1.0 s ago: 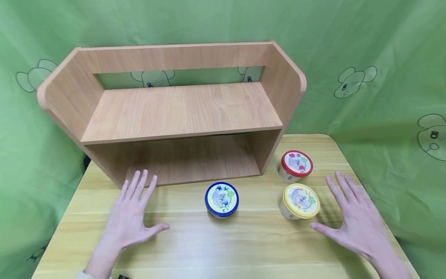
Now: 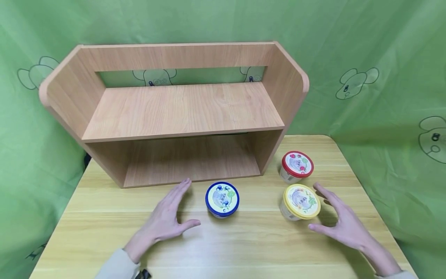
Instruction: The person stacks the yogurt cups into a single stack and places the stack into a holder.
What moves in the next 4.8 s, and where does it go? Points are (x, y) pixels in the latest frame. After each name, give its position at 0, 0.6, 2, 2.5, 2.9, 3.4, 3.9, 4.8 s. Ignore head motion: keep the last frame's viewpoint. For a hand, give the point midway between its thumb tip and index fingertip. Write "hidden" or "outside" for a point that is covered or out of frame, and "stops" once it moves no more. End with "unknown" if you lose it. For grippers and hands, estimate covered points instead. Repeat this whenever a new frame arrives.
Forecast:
yogurt cup with yellow lid: (300, 203) (300, 203) (300, 203) (298, 205) (294, 205) (288, 203) (279, 199) (267, 192)
left hand: (207, 201) (219, 200) (229, 198) stops
right hand: (320, 205) (317, 204) (315, 203) (313, 204) (309, 204) (302, 202) (294, 197) (283, 191)

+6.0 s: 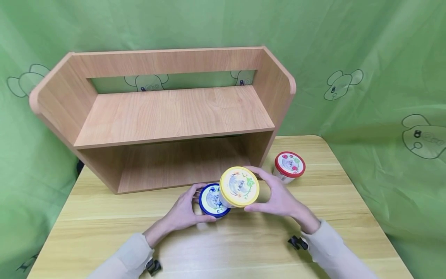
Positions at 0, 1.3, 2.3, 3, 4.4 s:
yogurt cup with yellow lid: (238, 188) (226, 191) (221, 191) stops
right hand: (255, 187) (242, 189) (236, 188) (235, 188) (270, 180)

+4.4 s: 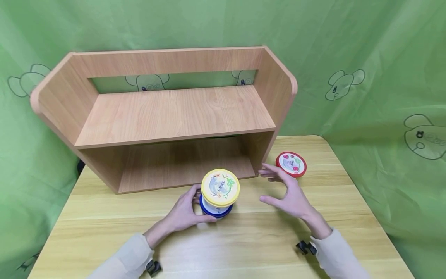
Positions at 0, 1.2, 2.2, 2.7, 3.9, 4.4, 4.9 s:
right hand: (271, 180) (317, 164) (314, 166) (311, 166) (305, 166) (305, 166) (308, 168)

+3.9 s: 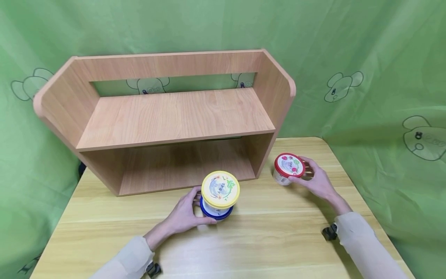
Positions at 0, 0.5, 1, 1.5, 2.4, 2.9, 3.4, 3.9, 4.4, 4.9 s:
yogurt cup with red lid: (289, 168) (288, 168) (293, 171) (298, 174) (296, 178) (293, 179) (288, 177) (283, 176) (277, 174) (272, 173)
right hand: (304, 167) (304, 167) (308, 170) (313, 173) (311, 177) (307, 178) (303, 177) (298, 176) (294, 174) (289, 172)

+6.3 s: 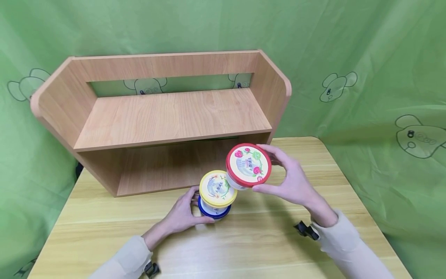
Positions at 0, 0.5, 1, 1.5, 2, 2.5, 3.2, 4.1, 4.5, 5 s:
yogurt cup with red lid: (248, 167) (238, 170) (230, 173) (225, 175) stops
right hand: (264, 166) (255, 168) (247, 171) (242, 172) (239, 171) (239, 170) (240, 170) (276, 143) (292, 125) (301, 106)

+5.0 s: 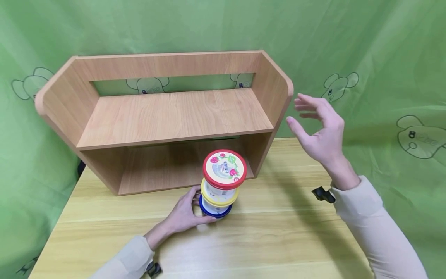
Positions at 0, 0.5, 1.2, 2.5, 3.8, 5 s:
right hand: (303, 106) (303, 96) (298, 91) stops

